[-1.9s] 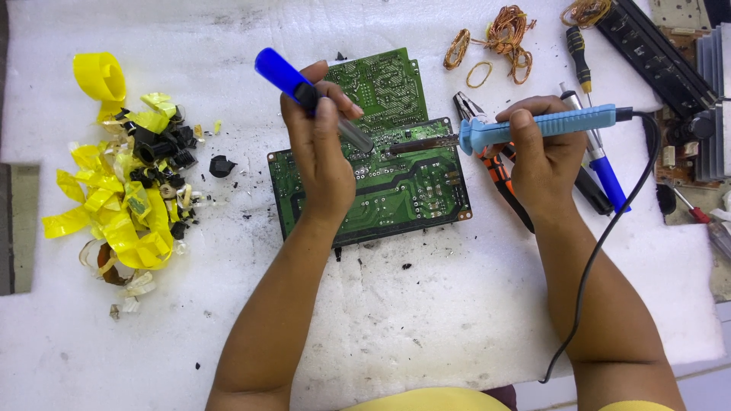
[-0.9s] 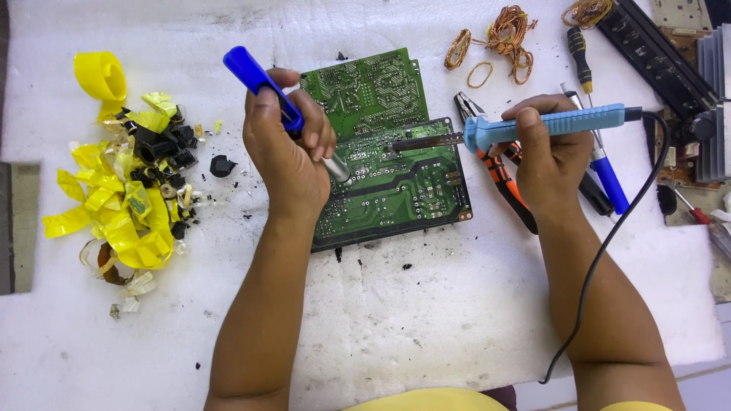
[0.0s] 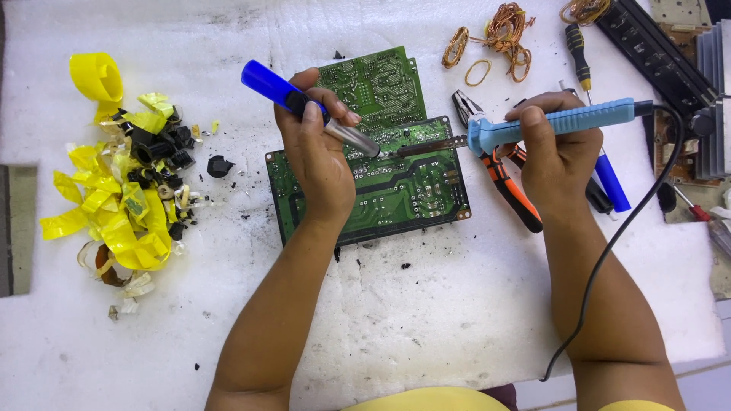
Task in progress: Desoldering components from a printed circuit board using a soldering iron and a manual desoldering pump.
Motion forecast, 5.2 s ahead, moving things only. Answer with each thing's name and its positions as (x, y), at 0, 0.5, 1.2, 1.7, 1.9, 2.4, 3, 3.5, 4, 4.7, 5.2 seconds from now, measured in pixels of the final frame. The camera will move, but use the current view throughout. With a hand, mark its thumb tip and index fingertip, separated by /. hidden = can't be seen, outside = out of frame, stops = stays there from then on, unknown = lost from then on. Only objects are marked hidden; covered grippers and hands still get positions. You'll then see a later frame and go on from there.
blue and silver desoldering pump: (315, 112) (350, 107) (278, 116) (299, 112) (313, 110) (321, 111) (347, 112) (294, 134) (292, 125) (325, 121) (364, 118)
left hand: (312, 109)/(315, 79) (369, 111)/(358, 66) (262, 89)/(281, 72) (292, 103)/(305, 82) (317, 108)/(321, 81) (324, 107)/(327, 80) (361, 113)/(356, 71) (229, 106)/(311, 146) (283, 111)/(288, 80) (321, 118)/(325, 87) (379, 121)/(372, 78)
right hand: (528, 106)/(512, 116) (525, 106)/(511, 115) (529, 104)/(510, 118) (524, 107)/(506, 121) (532, 104)/(513, 120) (531, 105)/(509, 117) (538, 101)/(515, 116) (537, 101)/(514, 116) (539, 100)/(516, 115) (544, 100)/(519, 116) (547, 97)/(524, 113)

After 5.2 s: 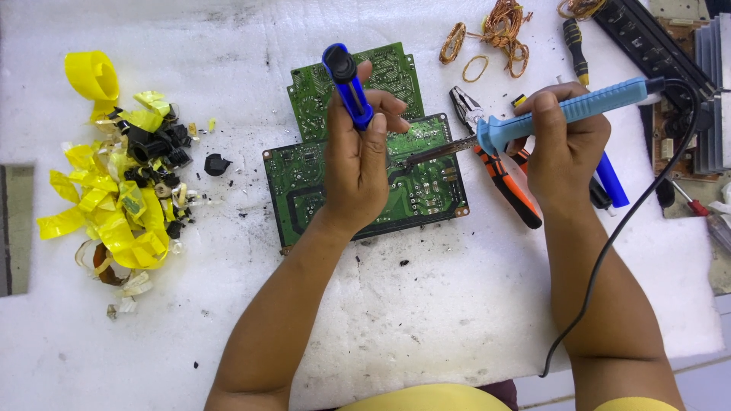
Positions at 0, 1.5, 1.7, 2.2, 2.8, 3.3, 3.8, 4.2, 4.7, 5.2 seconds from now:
blue and silver desoldering pump: (360, 114) (282, 107) (291, 108) (337, 98) (264, 130) (247, 134) (234, 133) (202, 145) (243, 140) (248, 143)
light blue soldering iron: (524, 126) (485, 132) (481, 128) (489, 126) (467, 139) (457, 139) (448, 139) (451, 138) (461, 134) (460, 134)
left hand: (375, 117)/(368, 73) (277, 93)/(286, 75) (288, 95)/(298, 77) (355, 105)/(350, 61) (221, 92)/(285, 134) (235, 116)/(224, 79) (254, 122)/(228, 98) (214, 136)/(173, 100) (259, 133)/(233, 96) (260, 139)/(256, 109)
right hand: (544, 92)/(521, 108) (501, 102)/(482, 122) (497, 101)/(478, 117) (507, 95)/(487, 114) (484, 110)/(465, 126) (475, 118)/(457, 129) (463, 118)/(447, 129) (470, 115)/(450, 130) (480, 108)/(458, 125) (480, 107)/(455, 126)

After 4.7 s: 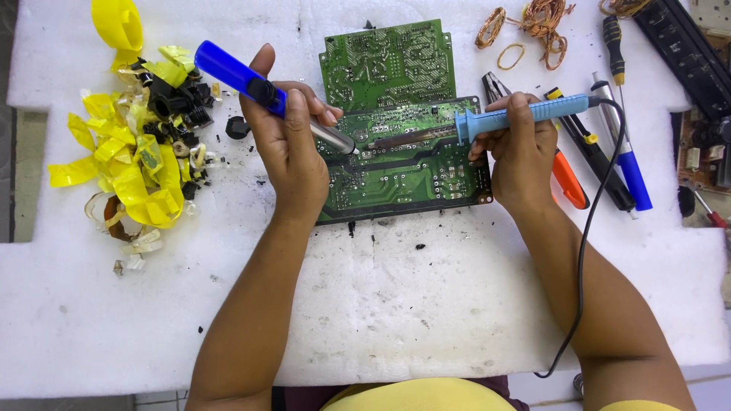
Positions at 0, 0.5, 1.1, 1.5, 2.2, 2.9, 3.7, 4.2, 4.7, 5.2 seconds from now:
blue and silver desoldering pump: (275, 100) (282, 103) (233, 122) (236, 123) (290, 112) (232, 145) (238, 140) (268, 138) (316, 117) (278, 161)
light blue soldering iron: (492, 121) (491, 121) (493, 121) (492, 121) (490, 140) (447, 192) (446, 192) (460, 186) (458, 180) (470, 161)
left hand: (293, 95)/(269, 54) (295, 99)/(294, 68) (206, 105)/(236, 84) (223, 113)/(229, 79) (317, 121)/(299, 77) (152, 146)/(264, 165) (226, 133)/(230, 104) (258, 134)/(274, 114) (332, 125)/(326, 78) (237, 156)/(306, 189)
right hand: (517, 95)/(490, 112) (516, 94)/(487, 113) (516, 95)/(486, 113) (516, 94)/(487, 111) (514, 124)/(491, 128) (458, 191)/(453, 175) (455, 191)/(447, 179) (474, 181)/(465, 170) (472, 176)/(465, 165) (485, 150)/(471, 147)

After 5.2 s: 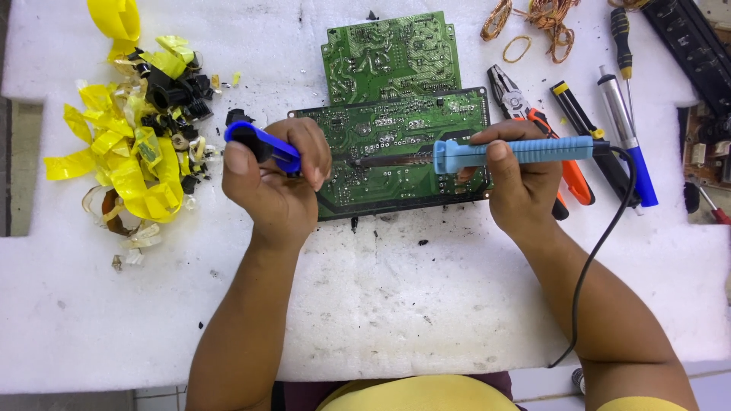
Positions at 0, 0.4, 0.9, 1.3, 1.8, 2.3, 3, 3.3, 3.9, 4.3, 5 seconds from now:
blue and silver desoldering pump: (282, 153) (261, 131) (265, 122) (304, 111) (287, 105) (353, 86) (382, 109) (389, 115) (369, 114) (385, 100) (433, 110)
light blue soldering iron: (476, 155) (470, 167) (472, 165) (484, 154) (556, 120) (552, 108) (557, 94) (564, 94) (564, 93) (567, 98) (581, 91)
left hand: (241, 148)/(310, 182) (254, 120)/(269, 103) (253, 119)/(266, 92) (329, 121)/(324, 83) (302, 109)/(308, 76) (349, 65)/(373, 54) (398, 116)/(406, 87) (408, 126)/(414, 92) (366, 92)/(395, 68) (381, 90)/(385, 50) (455, 123)/(457, 84)
right hand: (492, 144)/(477, 141) (485, 156)/(470, 151) (489, 151)/(471, 150) (502, 142)/(486, 139) (589, 88)/(556, 106) (581, 62)/(548, 97) (589, 55)/(552, 84) (599, 54)/(558, 85) (596, 56)/(556, 83) (601, 53)/(560, 87) (622, 48)/(575, 83)

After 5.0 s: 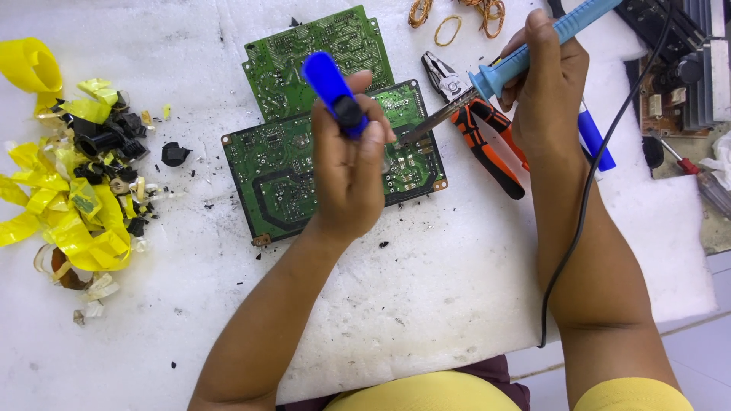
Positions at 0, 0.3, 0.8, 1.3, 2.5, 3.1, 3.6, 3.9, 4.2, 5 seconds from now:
blue and silver desoldering pump: (349, 116) (380, 120) (250, 128) (237, 103) (304, 80) (254, 82) (202, 103) (222, 104) (218, 95) (256, 87)
light blue soldering iron: (509, 66) (509, 65) (506, 60) (485, 69) (536, 33) (505, 44) (466, 74) stops
left hand: (375, 126)/(368, 86) (399, 137)/(398, 96) (178, 113)/(279, 149) (224, 83)/(216, 45) (324, 87)/(303, 38) (250, 75)/(276, 53) (100, 91)/(235, 116) (174, 77)/(239, 74) (206, 79)/(208, 45) (254, 84)/(259, 55)
right hand: (539, 17)/(504, 59) (540, 18)/(502, 57) (532, 16)/(499, 50) (507, 30)/(478, 57) outside/(541, 23) (542, 6)/(501, 37) (490, 36)/(459, 66) (483, 42)/(451, 71) stops

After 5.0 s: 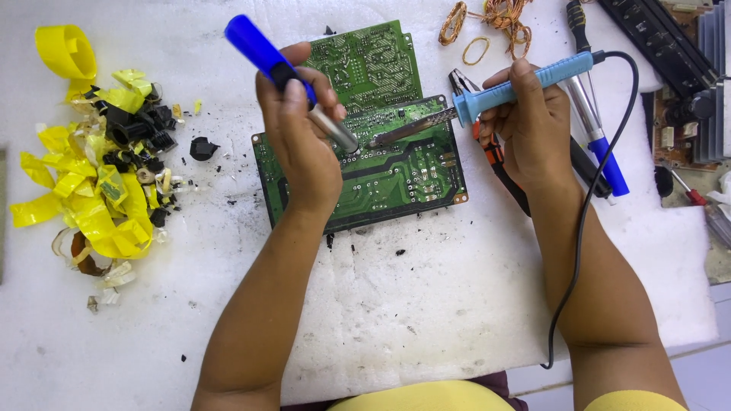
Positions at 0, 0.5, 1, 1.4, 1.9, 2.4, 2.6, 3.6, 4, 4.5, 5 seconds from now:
blue and silver desoldering pump: (299, 90) (316, 75) (274, 106) (265, 94) (278, 93) (309, 76) (325, 75) (254, 93) (260, 90) (275, 83) (294, 74)
left hand: (298, 87)/(306, 60) (325, 75)/(318, 25) (214, 79)/(301, 133) (255, 80)/(265, 59) (262, 85)/(281, 64) (330, 80)/(331, 52) (346, 79)/(350, 51) (239, 78)/(247, 53) (245, 77)/(261, 55) (275, 74)/(285, 51) (312, 66)/(307, 29)

